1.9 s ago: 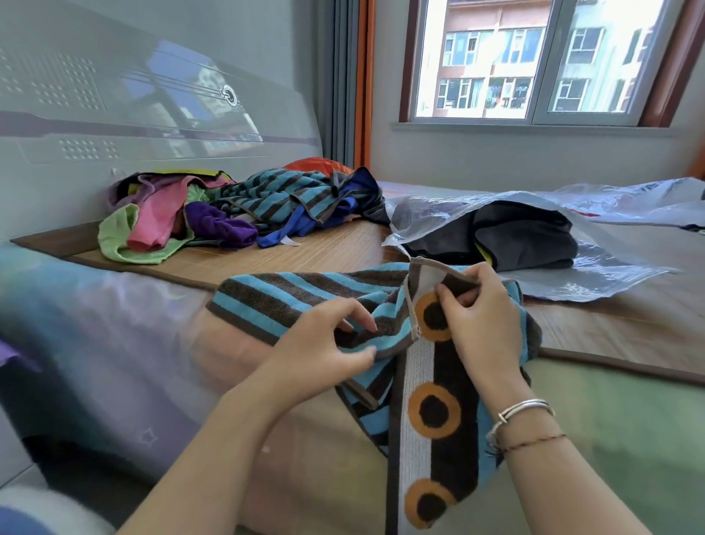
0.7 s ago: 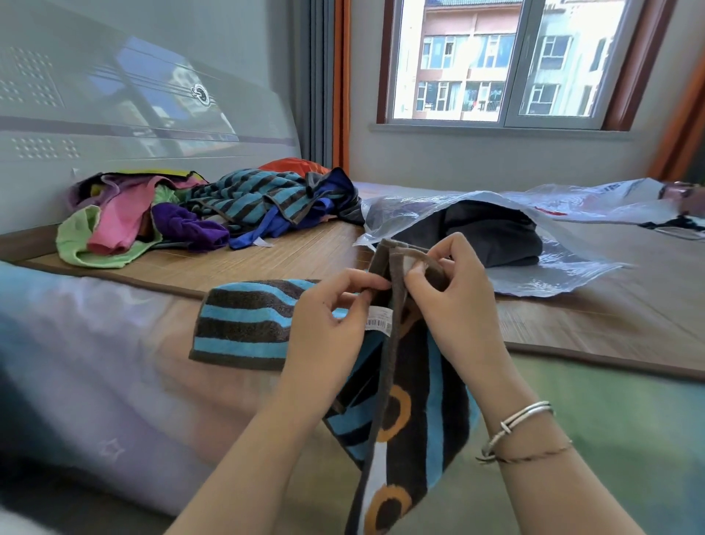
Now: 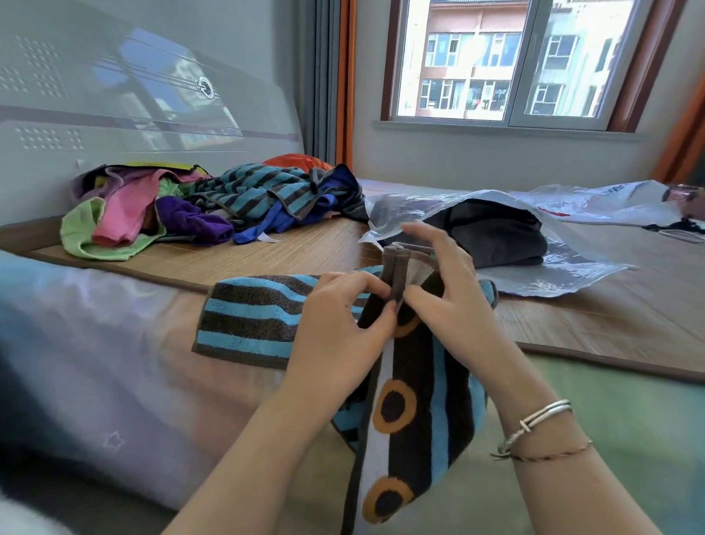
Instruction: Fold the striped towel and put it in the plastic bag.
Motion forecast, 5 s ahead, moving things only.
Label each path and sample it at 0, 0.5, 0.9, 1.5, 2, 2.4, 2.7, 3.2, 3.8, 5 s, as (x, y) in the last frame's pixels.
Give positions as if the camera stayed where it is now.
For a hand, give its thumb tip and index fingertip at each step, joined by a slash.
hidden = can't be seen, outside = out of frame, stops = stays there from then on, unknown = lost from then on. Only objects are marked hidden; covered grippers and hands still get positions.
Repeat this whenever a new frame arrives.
blue and brown striped towel: (402, 370) (399, 344) (349, 204) (217, 259) (231, 254) (232, 287) (231, 291) (240, 284) (244, 280) (263, 296)
left hand: (395, 301)/(397, 291) (387, 290)/(384, 277) (257, 78)/(239, 86) (87, 114)/(74, 91) (117, 133)/(126, 139) (236, 235)/(239, 223) (251, 270)/(252, 263) (255, 273)/(252, 264) (268, 283)/(269, 260) (158, 262)/(157, 262)
right hand: (401, 288)/(393, 235) (446, 176)/(468, 186) outside (372, 110)/(365, 110) (329, 145)/(327, 142) (333, 263)/(337, 254) (296, 274)/(295, 280) (315, 233)/(313, 249) (327, 299)/(349, 261) (353, 254)/(352, 254)

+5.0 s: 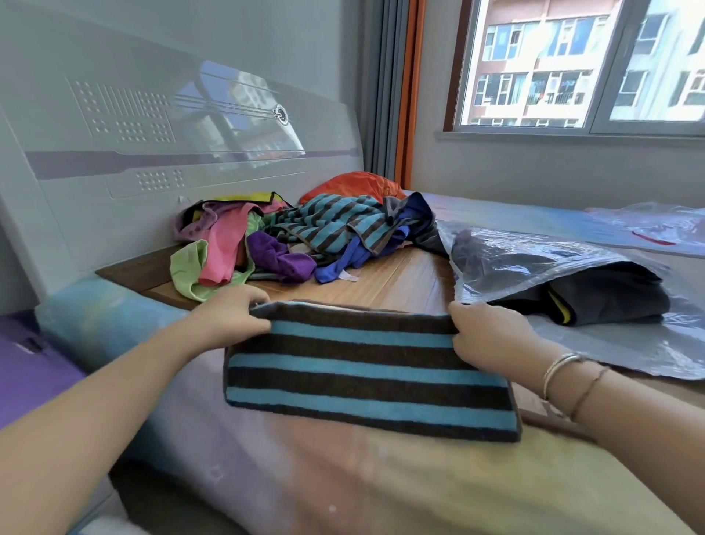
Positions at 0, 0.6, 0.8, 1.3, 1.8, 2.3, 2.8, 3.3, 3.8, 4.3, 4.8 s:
blue and brown striped towel: (369, 366) (377, 354) (374, 351) (384, 356) (460, 386) (404, 390) (415, 392) (574, 418) (571, 382) (495, 313) (531, 284)
clear plastic bag: (573, 292) (573, 292) (573, 292) (573, 292) (573, 292) (573, 292) (573, 292) (573, 292) (573, 292) (594, 305) (599, 301)
left hand: (270, 325)/(269, 326) (306, 299)/(294, 276) (351, 305)/(348, 295) (427, 366)/(415, 339) (498, 365)/(501, 353) (343, 328)/(353, 365) (384, 367)/(369, 363) (615, 323)/(589, 301) (520, 287)/(523, 253) (499, 276)/(531, 234) (506, 293)/(537, 221)
right hand: (461, 326)/(459, 324) (478, 319)/(464, 313) (465, 331)/(479, 325) (494, 384)/(493, 382) (569, 333)/(565, 332) (377, 322)/(387, 317) (393, 356)/(388, 320) (600, 343)/(592, 319) (605, 311)/(599, 308) (506, 269)/(523, 251) (519, 324)/(507, 281)

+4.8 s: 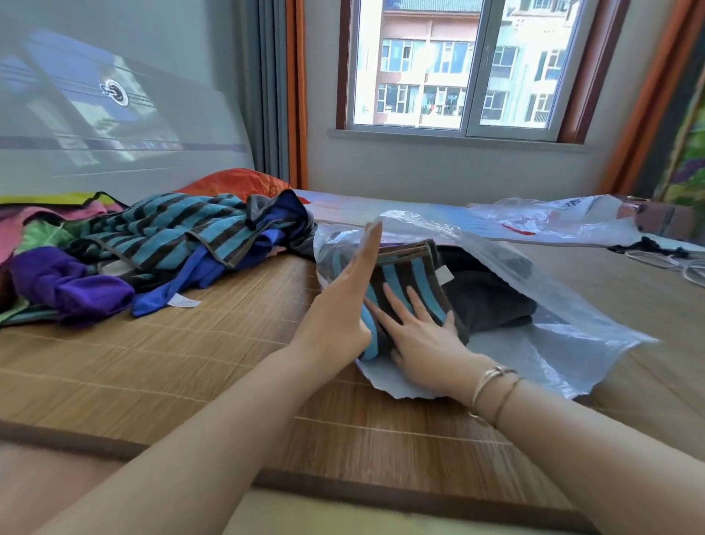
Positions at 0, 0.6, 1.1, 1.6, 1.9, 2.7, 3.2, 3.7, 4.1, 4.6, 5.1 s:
blue and brown striped towel: (405, 289) (387, 267) (377, 275) stops
blue and brown striped towel: (182, 232) (182, 232) (182, 232) (182, 232) (182, 232) (125, 265) (113, 396) (148, 422) (243, 443) (335, 454) (279, 498)
clear plastic bag: (468, 303) (451, 304) (468, 328) stops
left hand: (356, 313)/(378, 217) (319, 320)/(359, 232) (226, 400)/(263, 365) (72, 378)/(70, 348) (95, 344)/(91, 320) (88, 389)/(78, 338) (106, 468)/(112, 441) outside/(148, 465) (151, 483)/(146, 447) (223, 474)/(212, 435) outside
right hand: (384, 344)/(367, 293) (360, 304)/(349, 268) (329, 382)/(308, 346) (143, 337)/(141, 311) (185, 268)/(191, 256) (199, 350)/(162, 352) outside outside (341, 476)/(331, 456) outside/(531, 481) (429, 454)/(388, 404)

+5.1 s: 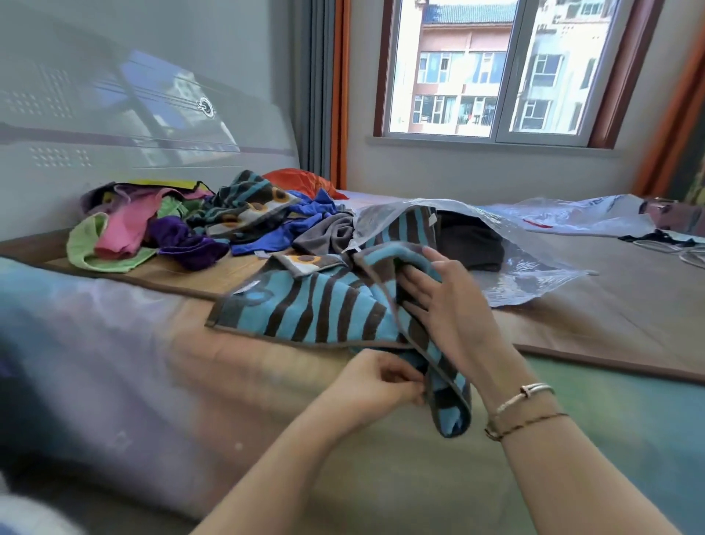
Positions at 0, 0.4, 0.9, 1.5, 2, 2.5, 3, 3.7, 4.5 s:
blue and brown striped towel: (347, 309) (350, 309) (343, 315) (376, 346) (384, 365) (384, 367) (383, 371) (350, 371) (356, 382)
left hand: (421, 389)/(427, 387) (259, 324)/(227, 330) (240, 305)/(227, 316) (362, 279)/(353, 285) (352, 273)/(358, 271) (347, 279)/(353, 280) (351, 280)/(352, 287) (268, 299)/(269, 311) (345, 302)/(342, 299)
right hand: (423, 263)/(405, 247) (341, 326)/(363, 276) (364, 297)/(375, 279) (389, 267)/(382, 255) (380, 286)/(356, 263) (361, 274)/(373, 276) (366, 297)/(364, 301) (377, 319)/(402, 317) (448, 344)/(440, 335)

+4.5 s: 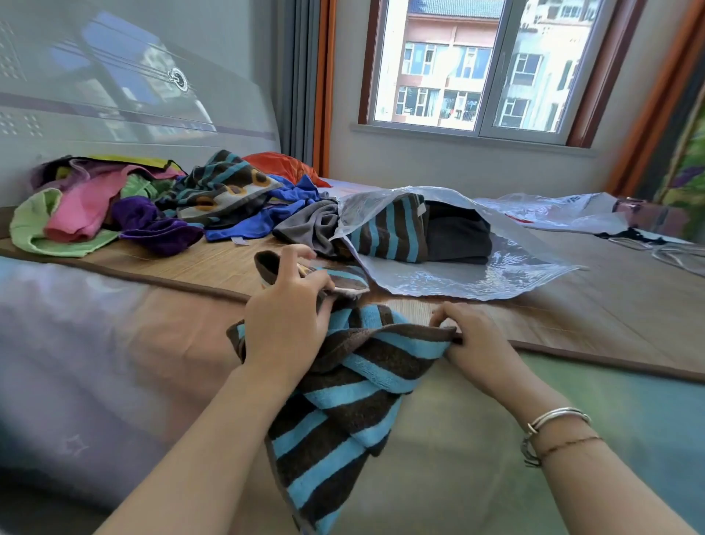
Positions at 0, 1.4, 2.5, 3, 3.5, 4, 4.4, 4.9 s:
blue and brown striped towel: (342, 381) (368, 404) (319, 268) (238, 286) (197, 286) (187, 279) (206, 279) (198, 273)
left hand: (332, 295)/(328, 292) (358, 261)/(374, 271) (182, 129)/(185, 118) (91, 201)/(97, 199) (190, 237)/(177, 206) (231, 269)/(220, 258) (236, 271)/(222, 259) (229, 359)/(234, 286)
right hand: (440, 340)/(432, 331) (418, 267)/(420, 263) (524, 82)/(514, 87) (332, 174)/(333, 177) (284, 250)/(292, 243) (271, 276)/(287, 281) (298, 280)/(314, 278) (314, 320)/(308, 300)

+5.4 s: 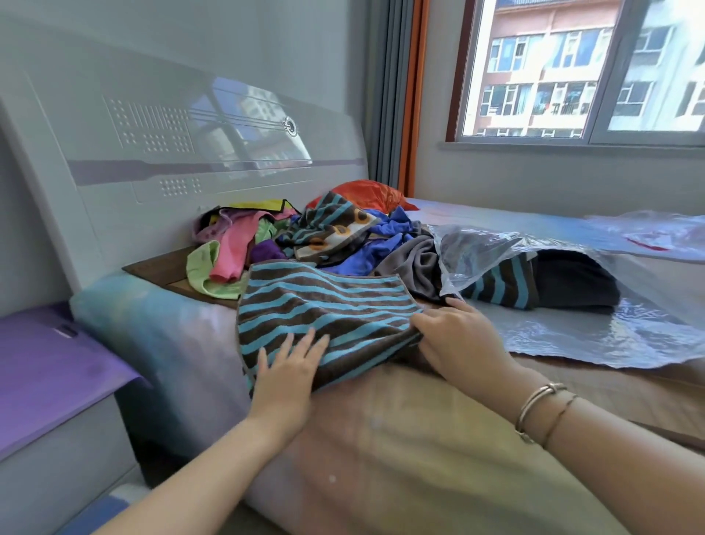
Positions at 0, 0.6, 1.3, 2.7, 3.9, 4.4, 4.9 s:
blue and brown striped towel: (325, 320) (330, 321) (321, 327) (340, 331) (396, 318) (407, 319) (520, 341)
left hand: (298, 373)/(322, 323) (227, 341)/(216, 337) (191, 329)/(186, 328) (277, 285)/(248, 286) (425, 311)/(428, 311) (448, 349)/(450, 327) (479, 358)/(522, 317)
right hand: (428, 335)/(426, 344) (436, 338)/(427, 335) (441, 341)/(438, 337) (393, 294)/(388, 273) (450, 312)/(439, 316) (450, 324)/(449, 336) (534, 308)/(518, 316)

